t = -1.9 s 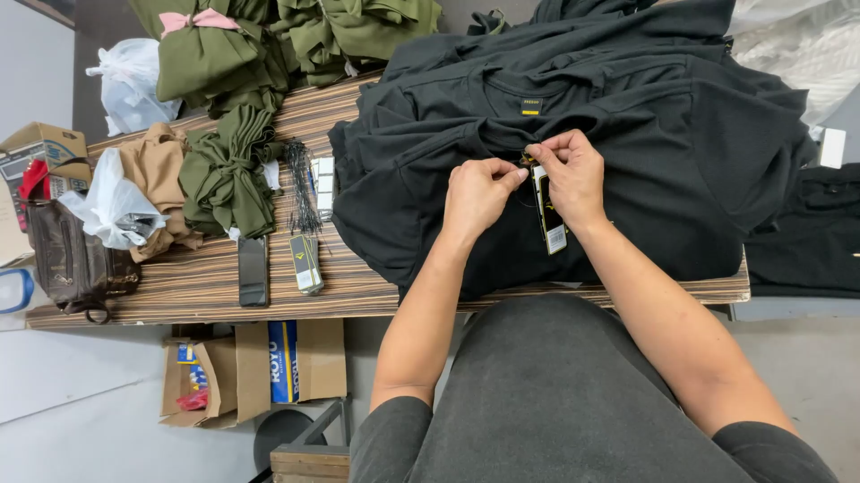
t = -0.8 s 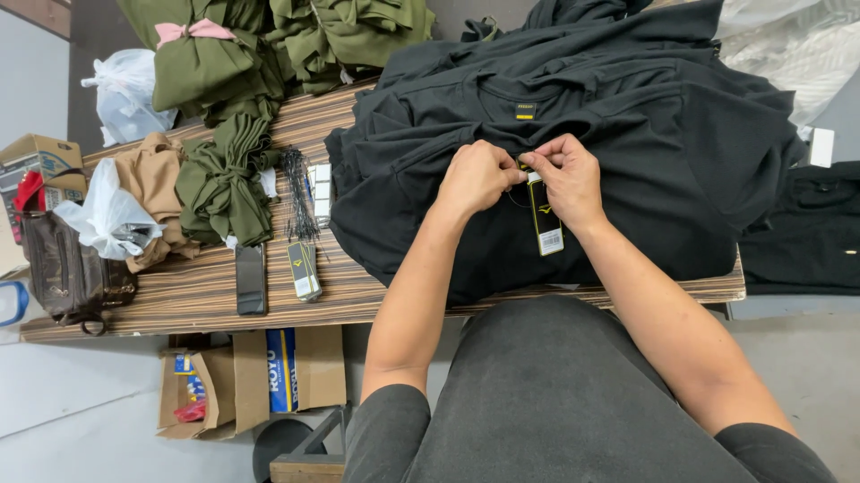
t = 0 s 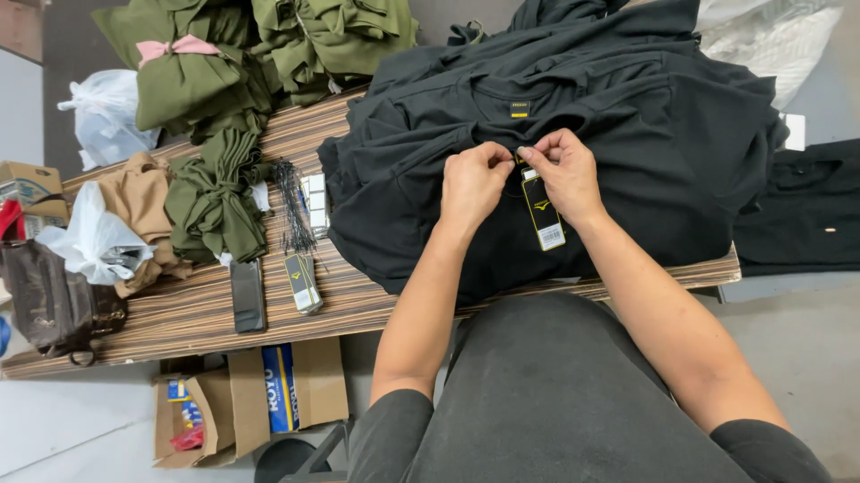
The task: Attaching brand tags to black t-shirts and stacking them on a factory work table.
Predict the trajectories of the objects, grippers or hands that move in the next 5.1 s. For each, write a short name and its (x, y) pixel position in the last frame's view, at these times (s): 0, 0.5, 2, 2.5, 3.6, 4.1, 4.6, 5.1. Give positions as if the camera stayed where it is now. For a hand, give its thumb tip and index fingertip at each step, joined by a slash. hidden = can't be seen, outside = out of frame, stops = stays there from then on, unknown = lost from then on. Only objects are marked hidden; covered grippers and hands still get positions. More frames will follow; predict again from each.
black t-shirt: (551, 208) (544, 210) (523, 214) (526, 215) (526, 215) (522, 217) (520, 220) (519, 205)
left hand: (509, 164)/(510, 157) (516, 165)/(512, 158) (537, 152)/(536, 154) (532, 150)/(536, 155) (537, 152)/(536, 155) (535, 149)/(529, 154) (534, 160)/(529, 163) (449, 168)/(452, 155)
right hand: (526, 148)/(538, 149) (528, 152)/(540, 150) (522, 163)/(531, 160) (528, 162)/(535, 158) (531, 159)/(535, 158) (532, 165)/(535, 154) (531, 169)/(534, 154) (624, 176)/(634, 160)

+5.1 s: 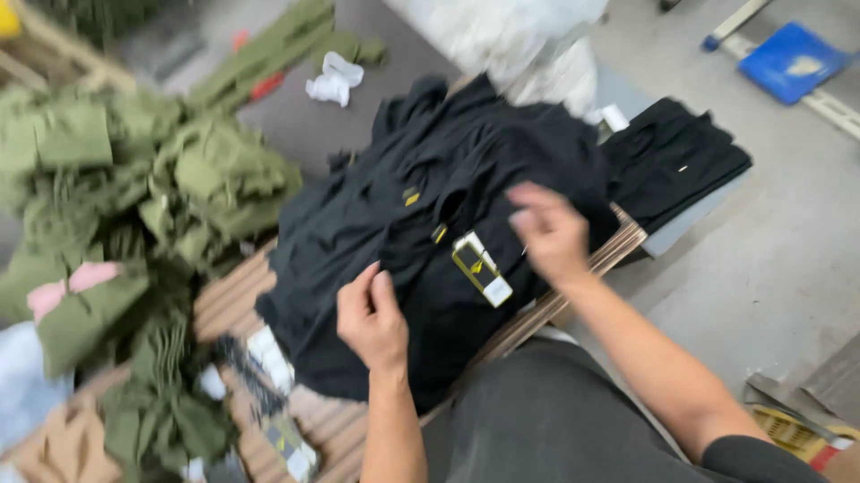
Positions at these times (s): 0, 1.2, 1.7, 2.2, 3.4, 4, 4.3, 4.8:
black t-shirt: (450, 275) (494, 280) (789, 273) outside (675, 157) stops
black and yellow hang tag: (480, 270) (477, 278) (692, 264) hidden (602, 135) (602, 135) (602, 135) hidden
black t-shirt: (403, 199) (403, 199) (403, 199) (403, 199) (403, 199) (403, 199) (456, 239) (473, 230)
left hand: (378, 274)/(375, 263) (410, 428)/(414, 439) (550, 350)/(518, 325) (704, 197)/(695, 189) (733, 252)/(699, 248) (489, 288)/(484, 283) (412, 337)/(382, 354) (388, 392)/(382, 399)
right hand: (515, 214)/(514, 200) (645, 220)/(641, 224) outside outside (763, 257)/(772, 262) (607, 188)/(607, 173) (572, 214)/(595, 205) (629, 186)/(638, 183)

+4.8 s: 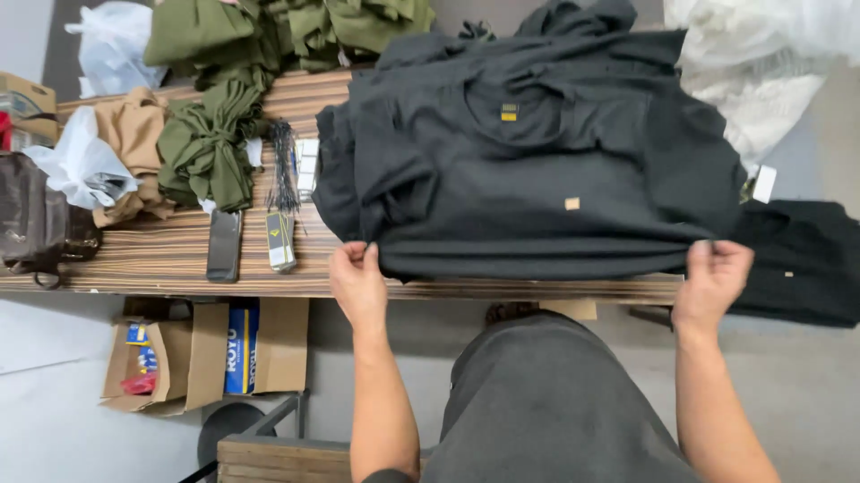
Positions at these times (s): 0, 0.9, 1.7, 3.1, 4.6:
black t-shirt: (537, 181) (526, 185) (510, 185) (502, 184) (276, 174)
left hand: (371, 248)/(363, 249) (337, 209)/(334, 209) (299, 204)/(290, 210) (388, 218)/(382, 209) (278, 238)/(276, 247)
right hand: (705, 242)/(717, 246) (585, 193)/(591, 179) (673, 170)/(703, 163) (669, 202)/(688, 200) (445, 228)/(447, 224)

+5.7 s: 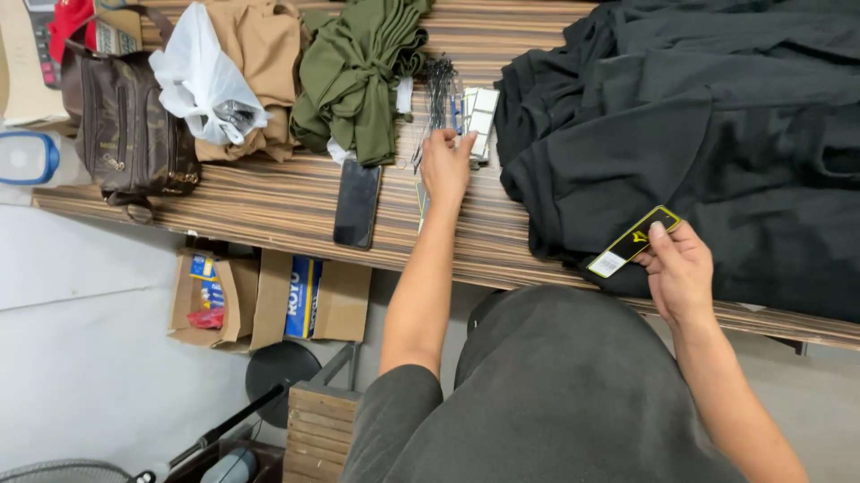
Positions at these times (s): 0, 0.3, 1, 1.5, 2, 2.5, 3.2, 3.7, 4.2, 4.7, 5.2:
black and yellow hang tag: (633, 241) (633, 244) (630, 249) (580, 304) (609, 300) (622, 313) (661, 317) (831, 352) outside outside outside
white paneled tag: (480, 121) (476, 125) (476, 124) (538, 201) (621, 304) (634, 322) hidden hidden hidden hidden hidden
thin black string fastener: hidden hidden hidden hidden hidden (418, 122) (569, 188) (793, 287) outside outside outside
left hand: (473, 135)/(456, 139) (475, 143)/(459, 145) (462, 130)/(461, 134) (561, 297)/(587, 286) (414, 114)/(407, 121) (412, 110)/(407, 118) (589, 187)/(606, 196) (766, 251)/(769, 261) outside outside outside
right hand: (658, 225)/(650, 223) (655, 228)/(648, 225) (654, 234)/(645, 233) (583, 305)/(577, 301) (618, 279)/(617, 250) (626, 302)/(631, 280) (667, 294)/(658, 261) (829, 309)/(824, 292) outside outside outside

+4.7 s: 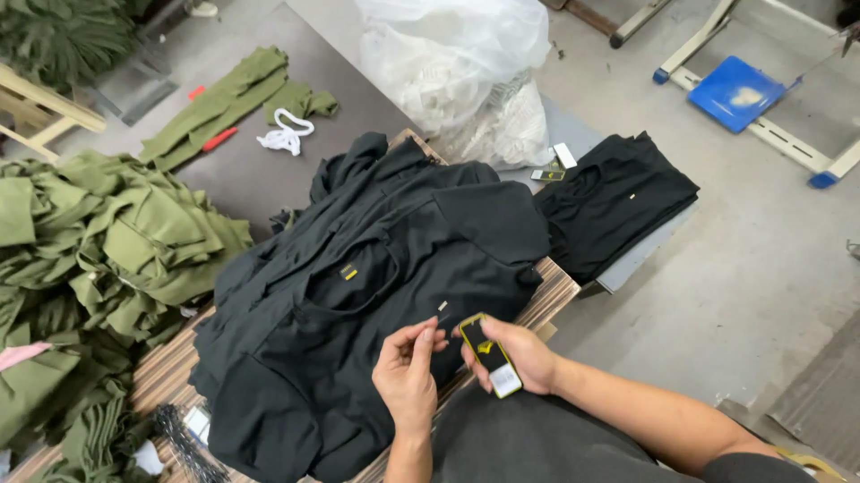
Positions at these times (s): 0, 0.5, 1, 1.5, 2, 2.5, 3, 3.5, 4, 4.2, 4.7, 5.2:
black t-shirt: (383, 322) (383, 322) (383, 322) (383, 322) (383, 322) (383, 322) (383, 322) (383, 322) (383, 322) (383, 322) (383, 322) (410, 301)
black and yellow hang tag: (490, 356) (495, 322) (492, 325) (485, 336) (475, 330) (455, 331) (436, 319) (412, 315) (408, 322) (404, 323) (401, 318) (400, 314)
thin black string fastener: (446, 326) (456, 300) (466, 300) (465, 307) (442, 309) (434, 298) (394, 307) (362, 310) (364, 302) (361, 303) (363, 300) (364, 280)
left hand: (425, 330)/(423, 329) (462, 307)/(455, 308) (464, 307)/(464, 306) (463, 312)/(457, 309) (443, 323)/(429, 317) (417, 324)/(410, 321) (367, 330)/(366, 326) (329, 324)/(307, 335) (342, 300)/(332, 308) (341, 298)/(335, 298) (339, 295)/(339, 296) (340, 277)/(341, 280)
right hand: (483, 320)/(456, 336) (498, 290)/(459, 295) (490, 292)/(457, 312) (474, 311)/(458, 322) (461, 299)/(445, 304) (437, 303)/(422, 302) (414, 292)/(406, 293) (391, 287)/(387, 288) (375, 292)/(368, 288) (370, 291)/(361, 286) (365, 274)/(358, 270) (358, 263)/(361, 270)

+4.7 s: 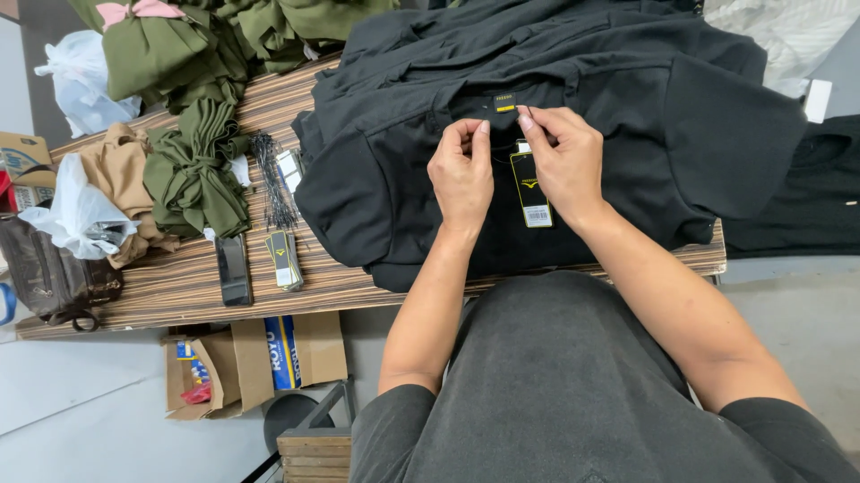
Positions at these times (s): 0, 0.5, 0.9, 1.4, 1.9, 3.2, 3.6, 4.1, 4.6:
white paneled tag: hidden (540, 162) (547, 187) (541, 181) (536, 175) (547, 201) hidden hidden hidden
thin black string fastener: (503, 145) (515, 122) (516, 134) (511, 137) (508, 131) hidden hidden hidden hidden
left hand: (483, 124)/(481, 125) (492, 103)/(490, 108) (500, 125)/(501, 127) (491, 132)/(494, 135) (486, 130)/(489, 132) (496, 127)/(491, 117) (495, 134)/(495, 126) (502, 129)/(492, 122) (531, 108)/(526, 108)
right hand: (524, 117)/(519, 107) (521, 98)/(517, 108) (512, 107)/(512, 114) (509, 107)/(511, 119) (503, 94)/(503, 99) (508, 114)/(511, 116) (507, 117)/(509, 121) (508, 121)/(510, 122) (508, 113)/(507, 117)

